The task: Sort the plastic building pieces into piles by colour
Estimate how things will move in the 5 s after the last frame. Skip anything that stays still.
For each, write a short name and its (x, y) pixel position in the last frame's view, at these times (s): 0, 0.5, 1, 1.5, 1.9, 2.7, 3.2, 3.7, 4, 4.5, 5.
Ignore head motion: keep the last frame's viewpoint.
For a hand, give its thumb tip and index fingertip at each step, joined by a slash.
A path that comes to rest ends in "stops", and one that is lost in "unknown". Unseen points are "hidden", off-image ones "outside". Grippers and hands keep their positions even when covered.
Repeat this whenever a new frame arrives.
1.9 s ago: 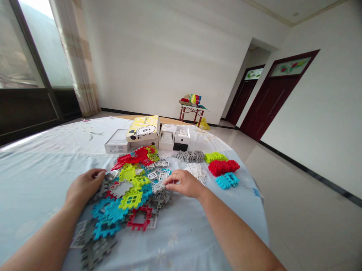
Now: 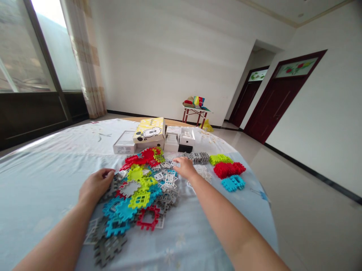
left hand: (114, 171)/(113, 172) (113, 171)/(111, 171) (167, 172)/(167, 168) (169, 180)/(173, 171) (187, 160)/(184, 157) (172, 157)/(172, 152) (186, 155)/(187, 152) (173, 166)/(167, 166) (170, 161)/(167, 165) (184, 160)/(181, 160) (172, 168)/(171, 167)
right hand: (175, 167)/(173, 162) (203, 170)/(201, 166) (203, 180)/(199, 179) (205, 178)/(201, 177) (207, 176)/(204, 175) (206, 176)/(203, 176) (208, 175)/(205, 174) stops

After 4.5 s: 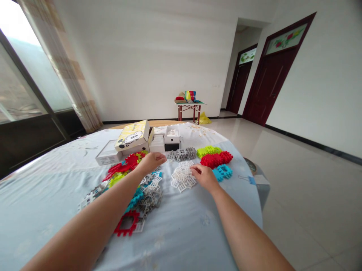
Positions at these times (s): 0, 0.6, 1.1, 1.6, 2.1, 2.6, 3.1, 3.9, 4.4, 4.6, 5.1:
grey square frame tile: hidden hidden (156, 159) (155, 160) (153, 162) (189, 149) (183, 152) (172, 156) stops
left hand: (165, 160)/(164, 160) (158, 170)/(157, 170) (151, 159)/(151, 161) unknown

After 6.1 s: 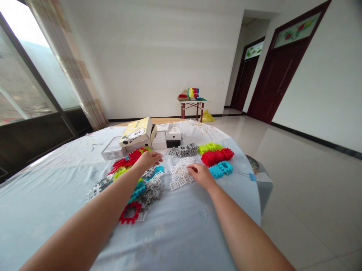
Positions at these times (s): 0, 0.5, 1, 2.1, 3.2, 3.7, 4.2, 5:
solid blue gear-edged tile: (159, 169) (159, 169) (159, 169) (159, 169) (159, 169) (160, 163) (160, 158) (168, 171)
small white window piece: hidden hidden (153, 167) (153, 167) (159, 163) hidden hidden hidden
left hand: (162, 156)/(162, 160) (165, 180)/(168, 175) (153, 175)/(155, 169) (164, 152)/(164, 154) (161, 161)/(160, 164) (159, 165)/(158, 164) (158, 158)/(157, 160) (168, 173)/(167, 175)
right hand: (189, 169)/(186, 169) (189, 170)/(186, 169) (189, 170)/(186, 169) (189, 169)/(187, 168) (189, 169)/(187, 168) (189, 169)/(187, 168) (189, 170)/(186, 169) (167, 182)/(173, 161)

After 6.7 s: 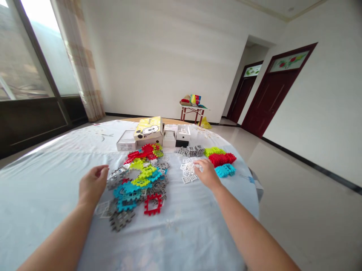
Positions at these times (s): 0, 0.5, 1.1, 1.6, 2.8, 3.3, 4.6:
left hand: (108, 169)/(108, 168) (107, 168)/(107, 170) (106, 169)/(109, 173) (101, 170)/(108, 173) (99, 172)/(102, 178) (101, 172)/(104, 178) (101, 172)/(105, 178)
right hand: (197, 167)/(195, 164) (176, 181)/(172, 179) (180, 178)/(175, 177) (183, 177)/(179, 176) (177, 177)/(171, 174) (167, 169)/(166, 166) (172, 162)/(169, 162)

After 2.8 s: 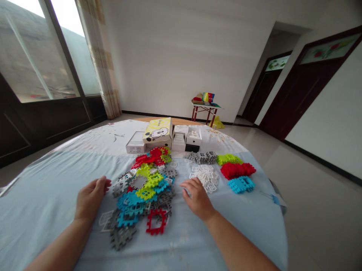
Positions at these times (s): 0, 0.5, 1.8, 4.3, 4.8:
right hand: (185, 190)/(179, 187) (174, 176)/(174, 173) (180, 172)/(177, 171) (239, 154)/(237, 152) unknown

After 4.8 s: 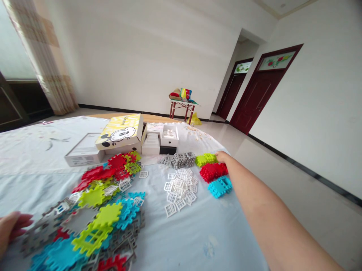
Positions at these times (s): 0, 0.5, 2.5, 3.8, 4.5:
solid lime green gear-edged tile: (109, 215) (109, 215) (150, 180) (201, 164) (201, 164)

